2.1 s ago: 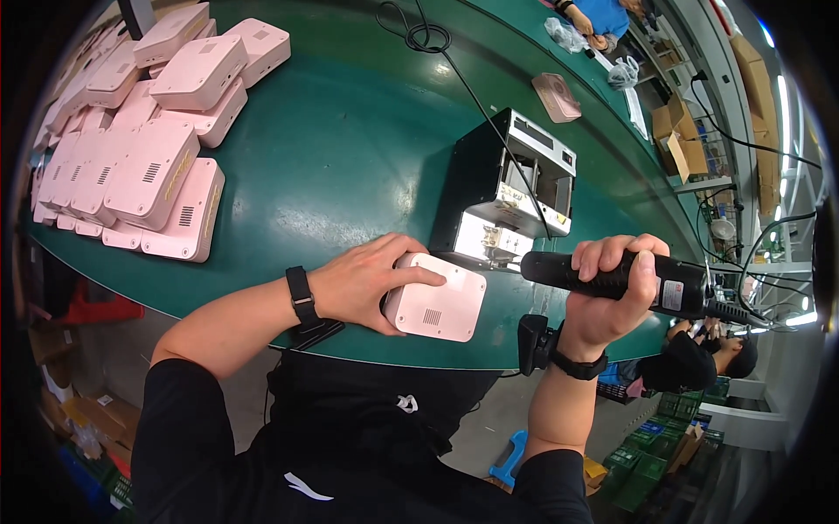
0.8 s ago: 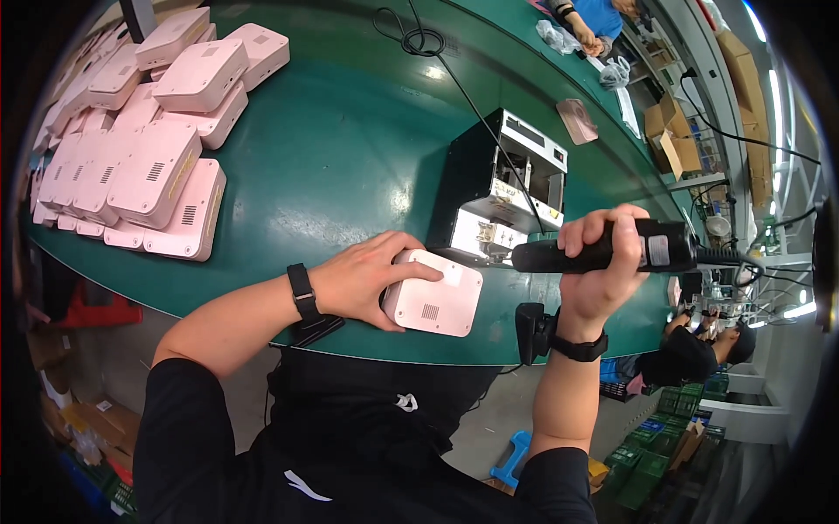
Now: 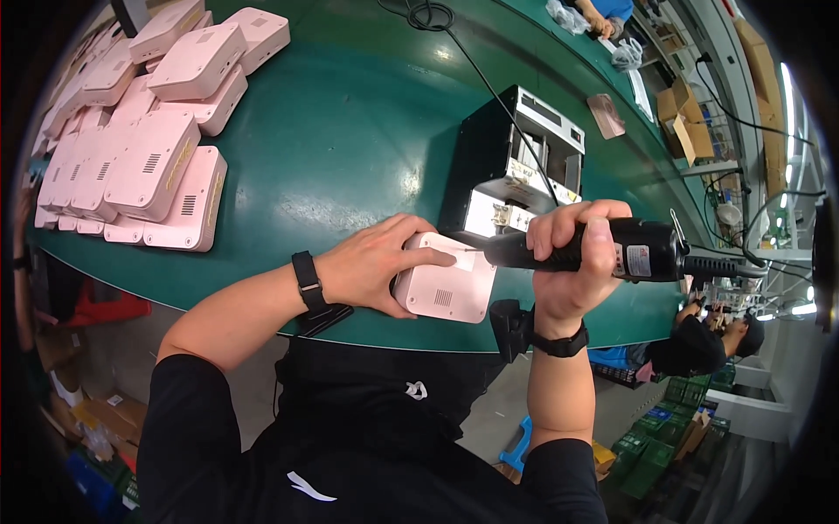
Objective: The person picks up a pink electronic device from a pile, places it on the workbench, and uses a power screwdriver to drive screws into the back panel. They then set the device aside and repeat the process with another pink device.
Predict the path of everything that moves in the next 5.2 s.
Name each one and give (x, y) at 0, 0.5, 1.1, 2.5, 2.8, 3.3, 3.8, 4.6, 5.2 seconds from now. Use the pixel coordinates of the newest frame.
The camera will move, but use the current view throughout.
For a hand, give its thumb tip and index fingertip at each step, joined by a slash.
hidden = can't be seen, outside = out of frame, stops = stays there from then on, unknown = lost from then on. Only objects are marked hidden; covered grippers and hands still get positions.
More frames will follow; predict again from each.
black power screwdriver: (586, 250) (651, 267) (621, 273) (626, 280) (632, 234) (629, 337) (608, 343) (633, 233) (604, 352)
pink electronic device: (447, 278) (471, 287) stops
left hand: (411, 311)/(449, 263) (432, 318)/(472, 271) (444, 318)/(484, 275) (440, 316)/(476, 275) stops
right hand: (599, 223)/(588, 215) (675, 239)/(662, 228) (643, 246)/(628, 230) (622, 248)/(614, 228) (655, 208)/(637, 198) (655, 323)/(644, 302) (623, 332)/(613, 320) (656, 204)/(638, 197) (626, 348)/(613, 320)

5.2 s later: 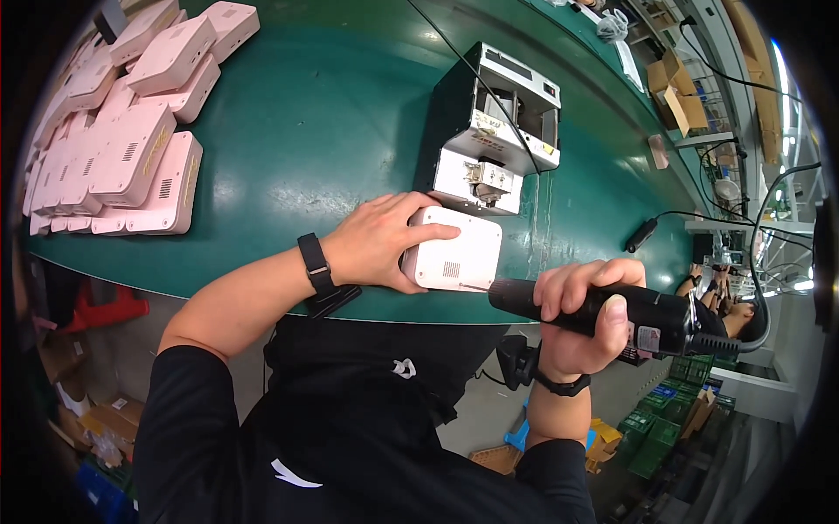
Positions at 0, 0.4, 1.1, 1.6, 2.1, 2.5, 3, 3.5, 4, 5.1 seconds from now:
black power screwdriver: (593, 309) (577, 313) (615, 183) (578, 323) (526, 315) (554, 303) (586, 311) (581, 308) (583, 308) (575, 335)
pink electronic device: (454, 250) (454, 249) (455, 250) (454, 248) (456, 249) (447, 246) (348, 229) (562, 48) stops
pink electronic device: (132, 153) (132, 153) (132, 153) (132, 153) (132, 153) (132, 153) (132, 153) (132, 153) (127, 151) (444, 263)
left hand: (419, 282)/(456, 233) (423, 281)/(455, 232) (422, 283)/(456, 231) (428, 282)/(459, 232) (429, 281)/(459, 236) (425, 283)/(451, 230) (305, 218)/(338, 242) (342, 112)/(322, 64) (157, 169)/(132, 121) (408, 301)/(453, 278)
right hand: (617, 303)/(602, 273) (600, 313)/(586, 286) (643, 149)/(626, 143) (629, 336)/(605, 281) (538, 338)/(538, 286) (615, 310)/(586, 267) (605, 287)/(598, 284) (601, 287)/(593, 287) (603, 288)/(594, 287) (578, 314)/(587, 306)

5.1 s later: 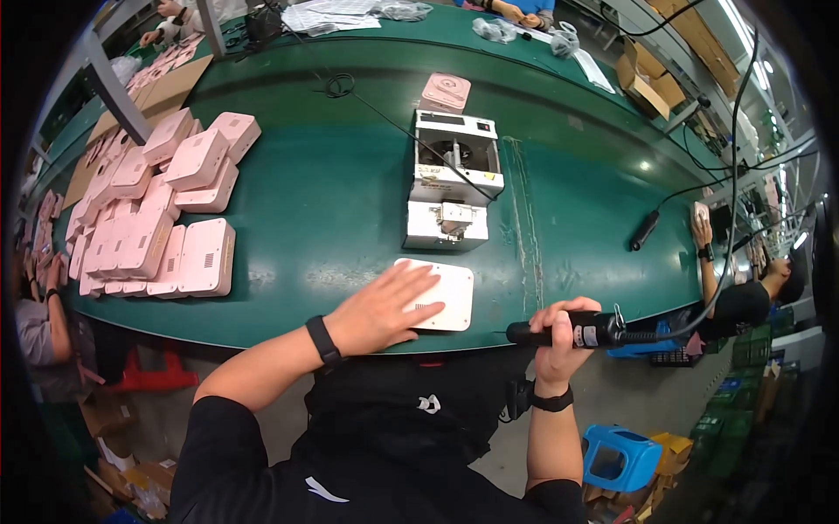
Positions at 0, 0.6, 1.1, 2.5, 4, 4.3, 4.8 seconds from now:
black power screwdriver: (564, 331) (553, 187) (546, 210) (519, 174) (509, 198) (482, 211) (471, 208)
pink electronic device: (431, 295) (425, 284) (425, 284) (434, 281) (450, 285) stops
left hand: (411, 334)/(442, 306) (400, 322)/(417, 272) (399, 320)/(415, 274) (410, 318)/(425, 272) (424, 321)/(444, 274) stops
right hand: (560, 310)/(569, 301) (547, 146)/(540, 152) (535, 176)/(534, 177) (503, 146)/(500, 147) (494, 169)/(491, 166) (469, 190)/(471, 183) (447, 193)/(454, 187)

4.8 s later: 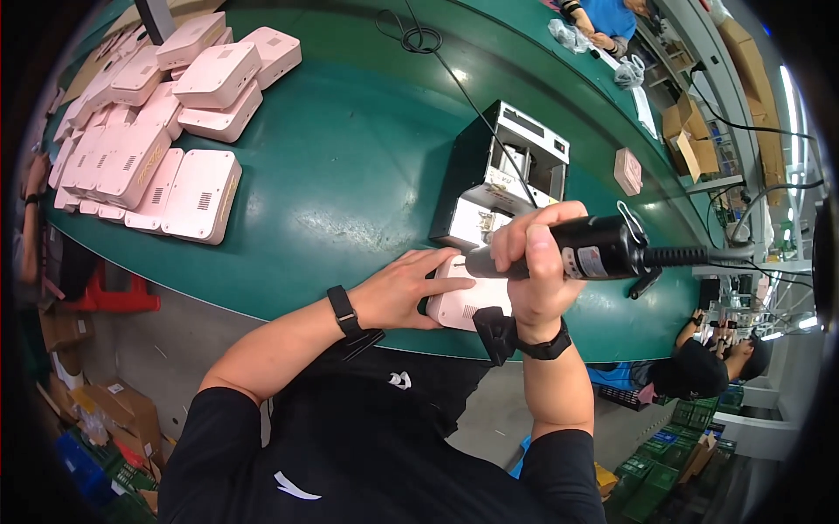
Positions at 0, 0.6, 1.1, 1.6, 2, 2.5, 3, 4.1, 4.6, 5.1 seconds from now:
black power screwdriver: (556, 253) (601, 252) (588, 332) (577, 321) (604, 244) (567, 336) (546, 339) (524, 344) (447, 349) (537, 331)
pink electronic device: (471, 292) (450, 288) (462, 290) (461, 285) (455, 295) (435, 285) (435, 276) (425, 282) (413, 277) (404, 298)
left hand: (433, 322)/(475, 283) (405, 306)/(439, 263) (404, 306)/(438, 263) (403, 301)/(437, 261) (404, 305)/(439, 263) (407, 304)/(440, 262) (409, 304)/(444, 263) (412, 305)/(444, 262) (416, 301)/(440, 267) (411, 309)/(432, 268)
right hand: (539, 228)/(542, 221) (607, 225)/(599, 219) (592, 316)/(589, 299) (576, 305)/(576, 293) (616, 214)/(607, 207) (576, 332)/(572, 301) (543, 336)/(546, 311) (527, 355)/(531, 307) (411, 361)/(447, 313) (564, 316)/(553, 291)

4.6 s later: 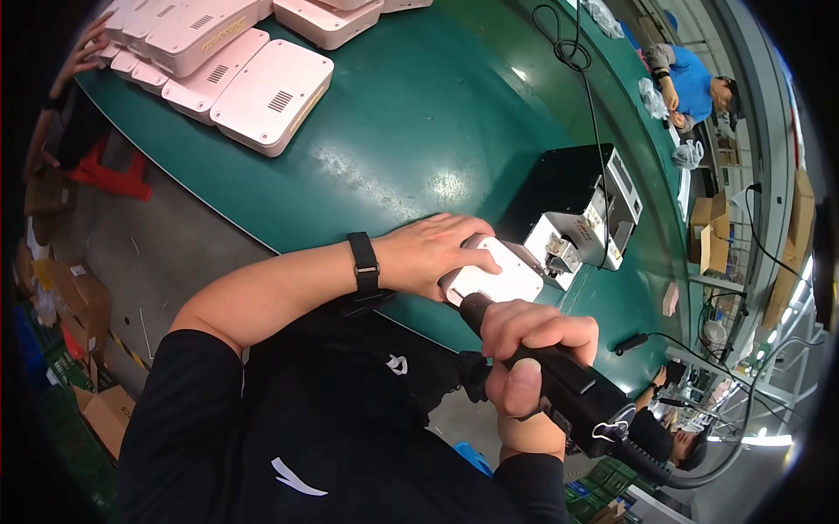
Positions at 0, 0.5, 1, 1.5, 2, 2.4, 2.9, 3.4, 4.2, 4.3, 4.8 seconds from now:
black power screwdriver: (544, 369) (608, 371) (583, 396) (576, 399) (586, 384) (598, 379) (664, 303) (648, 336) (642, 325) (661, 332) (647, 317)
pink electronic device: (493, 276) (497, 301) (631, 326) (698, 203) stops
pink electronic device: (273, 96) (273, 96) (273, 96) (273, 96) (380, 213) (429, 280) (495, 302) (494, 293) stops
left hand: (451, 291)/(494, 269) (446, 299)/(488, 267) (438, 200)/(459, 215) (508, 170)/(508, 126) (372, 294)/(419, 269) (390, 312)/(440, 266) (448, 318)/(502, 287) (448, 310)/(500, 278) unknown
right hand: (514, 375)/(543, 332) (636, 366)/(631, 342) (602, 382)/(597, 380) (594, 387)/(591, 383) (604, 369)/(599, 365) (617, 365)/(617, 358) (684, 275)/(678, 271) (664, 314)/(659, 307) (653, 299)/(651, 293) (675, 303)/(671, 295) (664, 292)/(658, 282)

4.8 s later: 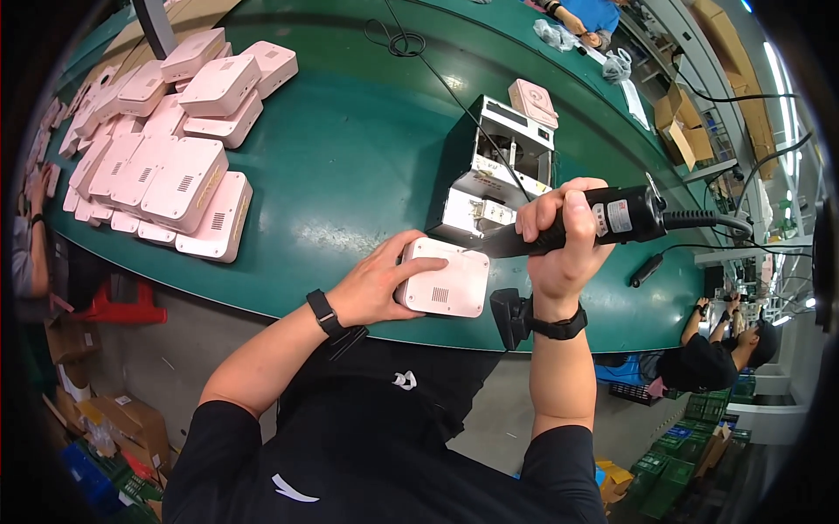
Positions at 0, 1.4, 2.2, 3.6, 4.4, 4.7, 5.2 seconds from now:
black power screwdriver: (573, 227) (565, 233) (541, 217) (592, 206) (564, 290) (557, 294) (590, 221)
pink electronic device: (443, 278) (457, 280) (454, 282) (433, 267) (429, 267) (431, 267) (447, 275)
left hand: (418, 310)/(443, 263) (432, 313)/(459, 268) (425, 313)/(453, 268) (401, 302)/(425, 253) (401, 300)/(424, 254) (402, 300)/(426, 252) (415, 306)/(441, 260)
right hand: (574, 193)/(567, 188) (563, 202)/(556, 191) (531, 188)/(532, 181) (597, 180)/(585, 178) (560, 275)/(559, 264) (550, 272)/(552, 260) (594, 190)/(587, 183)

